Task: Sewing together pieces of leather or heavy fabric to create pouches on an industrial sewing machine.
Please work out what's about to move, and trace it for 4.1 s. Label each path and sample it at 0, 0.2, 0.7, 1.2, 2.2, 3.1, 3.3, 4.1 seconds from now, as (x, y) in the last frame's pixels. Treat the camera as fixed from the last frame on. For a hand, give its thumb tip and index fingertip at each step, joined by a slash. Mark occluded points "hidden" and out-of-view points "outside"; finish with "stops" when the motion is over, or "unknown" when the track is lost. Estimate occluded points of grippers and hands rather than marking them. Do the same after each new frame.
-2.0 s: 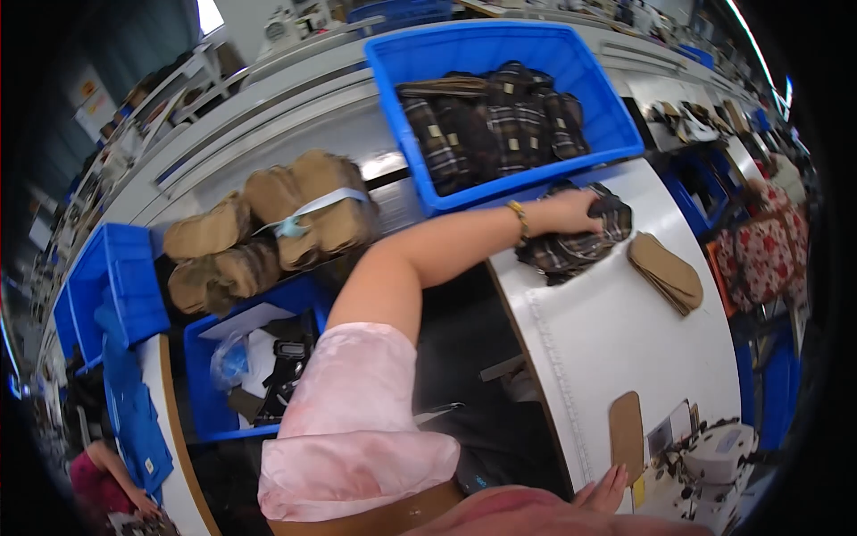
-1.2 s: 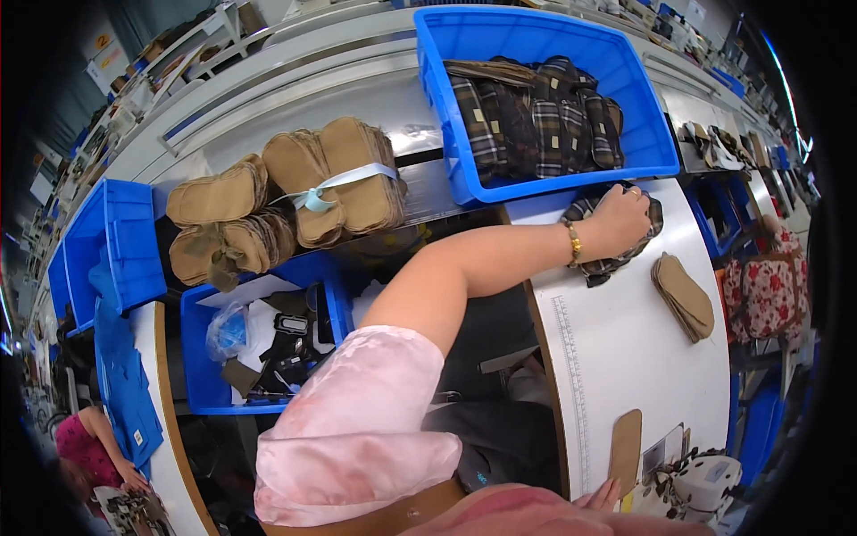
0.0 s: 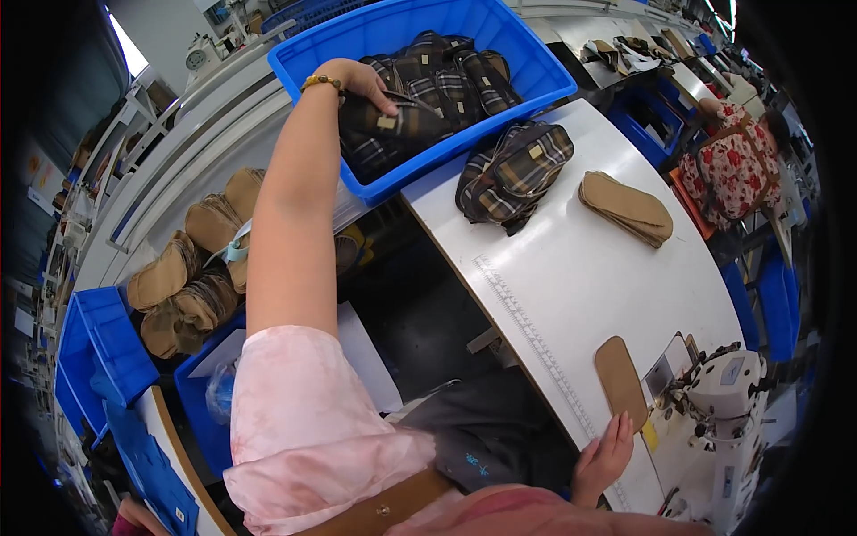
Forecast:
plaid zippered pouch: hidden hidden hidden hidden hidden (477, 148) (495, 118) (581, 404)
stack of plaid pouches: (391, 129) (385, 123) (378, 120) (383, 115) (544, 151) (539, 154) (547, 155) (547, 155)
left hand: (392, 116)/(380, 103) (358, 129)/(374, 94) (384, 120)/(396, 113) (375, 108)/(372, 111) (532, 154)/(576, 155) (548, 195)/(564, 167) (489, 126)/(476, 99) (577, 401)/(593, 373)
right hand: (597, 441)/(617, 417) (599, 441)/(619, 417) (596, 441)/(616, 417) (594, 437)/(616, 413) (588, 433)/(612, 410) (584, 428)/(611, 408) (584, 429)/(611, 409) (581, 451)/(586, 429)

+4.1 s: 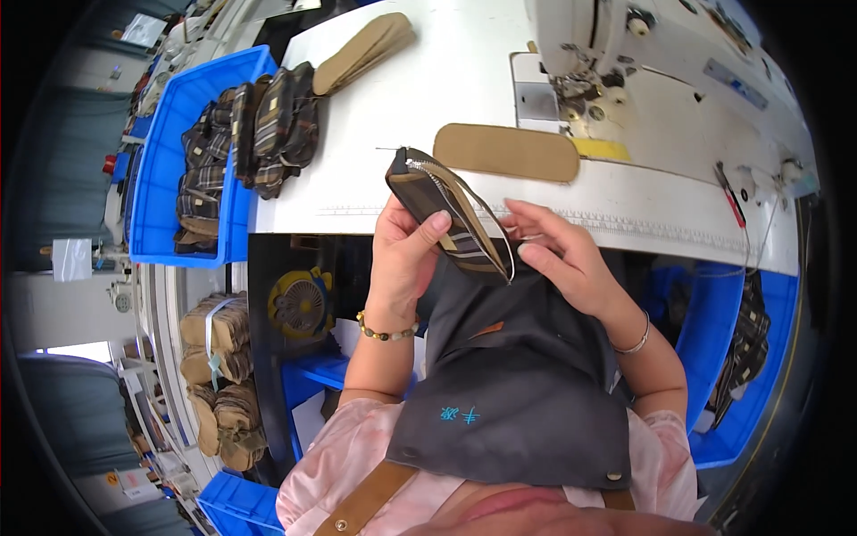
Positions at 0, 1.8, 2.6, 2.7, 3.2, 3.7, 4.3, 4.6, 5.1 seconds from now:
plaid zippered pouch: (449, 214) (521, 274) (466, 235) (459, 217) (489, 154) (490, 149) (493, 144) (496, 150) (498, 156)
tan oval fabric panel: (506, 153) (506, 153) (506, 153) (506, 153) (480, 147) stops
left hand: (444, 217)/(437, 181) (499, 232)/(504, 258) (478, 203)/(468, 204) (482, 175)/(469, 172) (537, 119)/(521, 125) (539, 122)/(539, 122) stops
right hand: (521, 246)/(509, 222) (545, 284)/(545, 278) (571, 234)/(572, 204) (568, 216)/(567, 181) (549, 189)/(544, 155) (557, 179)/(547, 159) (564, 156)/(568, 155) (563, 166)/(569, 162) (573, 172)/(579, 172)

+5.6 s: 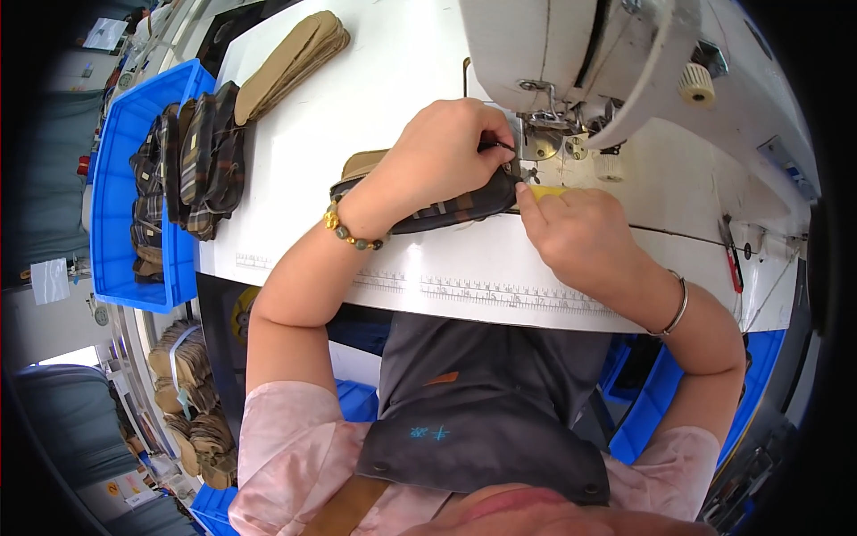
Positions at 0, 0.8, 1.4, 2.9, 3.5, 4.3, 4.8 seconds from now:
plaid zippered pouch: (439, 201) (450, 159) (455, 152) (431, 145) stops
tan oval fabric panel: (420, 180) (431, 141) (434, 132) (425, 130) (430, 125) (430, 129) (430, 133)
left hand: (501, 152)/(501, 142) (506, 103)/(515, 92) (500, 98)/(515, 85) (492, 149)/(505, 131) (501, 146)/(510, 130) (497, 134)/(500, 122) (498, 140)/(513, 134)
right hand: (539, 221)/(530, 198) (552, 180)/(542, 159) (559, 180)/(533, 141) (552, 176)/(542, 162) (548, 184)/(535, 165) (542, 184)/(524, 158) (546, 182)/(531, 159)

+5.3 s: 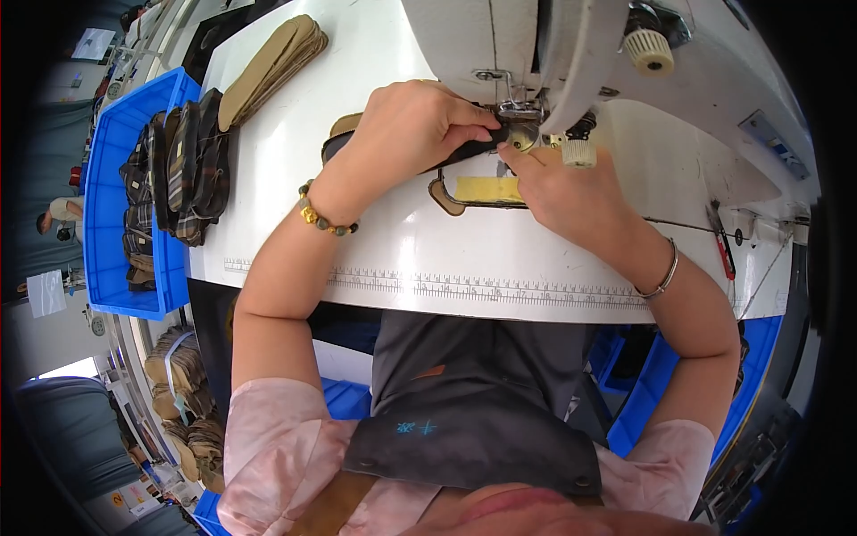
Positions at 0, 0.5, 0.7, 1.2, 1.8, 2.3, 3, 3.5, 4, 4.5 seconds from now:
plaid zippered pouch: (415, 147) (422, 155) (424, 155) (427, 198) (420, 200) (426, 202) (433, 207) (455, 208) (460, 210) (471, 212)
tan oval fabric panel: (406, 131) (407, 137) (409, 138) hidden hidden hidden (419, 202) (452, 210) hidden hidden
left hand: (482, 135)/(488, 124) (479, 126)/(481, 113) (479, 125)/(482, 111) (477, 132)/(475, 120) (480, 131)/(469, 116) (481, 135)/(464, 110) (481, 135)/(452, 118) (477, 123)/(447, 121) (440, 189)/(486, 163) (453, 196)/(495, 169)
right hand: (528, 174)/(506, 147) (525, 163)/(507, 139) (522, 160)/(510, 143) (525, 172)/(522, 167) (521, 175)/(511, 163) (519, 181)/(510, 169) (517, 182)/(510, 173) (498, 229)/(507, 214) (507, 252)/(506, 229) (516, 255)/(507, 217)

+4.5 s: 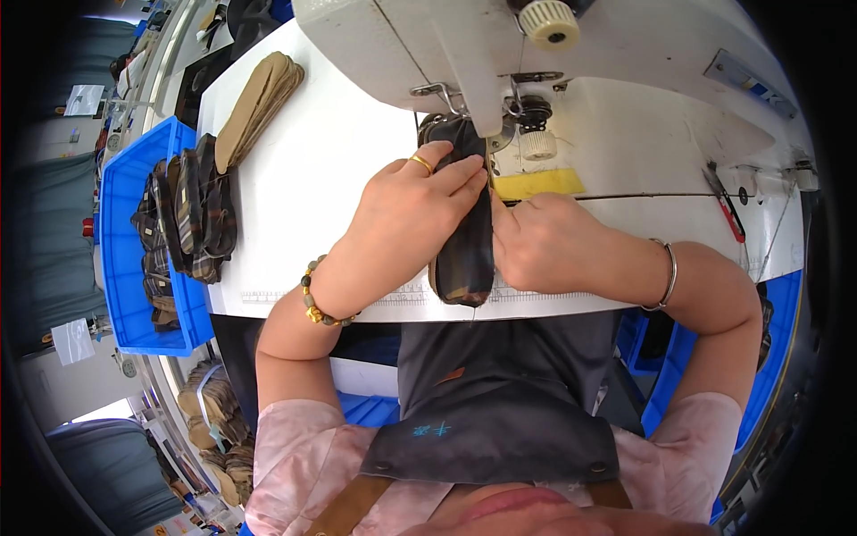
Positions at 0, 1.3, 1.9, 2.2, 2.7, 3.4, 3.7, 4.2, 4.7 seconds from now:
plaid zippered pouch: (465, 217) (461, 174) (463, 174) (463, 174) (460, 150) (460, 147) stops
tan oval fabric panel: hidden (454, 174) hidden hidden hidden (446, 145) (446, 140) hidden hidden
left hand: (445, 205)/(481, 171) (445, 251)/(482, 202) (445, 249)/(486, 203) (446, 248)/(488, 205) (447, 202)/(484, 160) (466, 209)/(480, 182) (463, 198)/(479, 174) (459, 162)/(470, 146) (463, 161)/(460, 128)
right hand: (517, 253)/(502, 216) (507, 267)/(520, 258) (513, 274)/(519, 263) (512, 271)/(521, 263) (506, 230)/(514, 222) (511, 255)/(509, 234) (508, 248)/(507, 230) (503, 202)/(497, 187) (494, 145)/(509, 149)

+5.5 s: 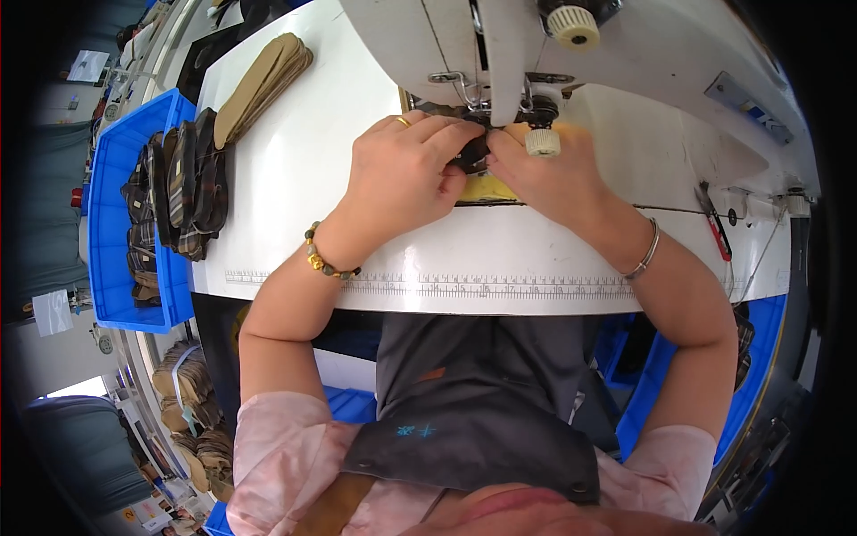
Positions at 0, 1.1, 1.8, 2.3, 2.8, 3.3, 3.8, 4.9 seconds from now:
plaid zippered pouch: (463, 137) (463, 138) (464, 138) (464, 137) (465, 130) (455, 127) (448, 127) (408, 118)
left hand: (444, 162)/(468, 138) (467, 168)/(475, 151) (461, 167)/(468, 157) (451, 161)/(465, 147) (460, 157)/(466, 145) (459, 131)/(457, 125) (464, 128)/(457, 122) (462, 127)/(453, 114)
right hand: (497, 158)/(497, 151) (506, 201)/(504, 191) (502, 205)/(486, 174) (506, 203)/(487, 174) (511, 181)/(507, 170) (508, 175)/(510, 173) (509, 174)/(510, 172) (499, 183)/(479, 159)

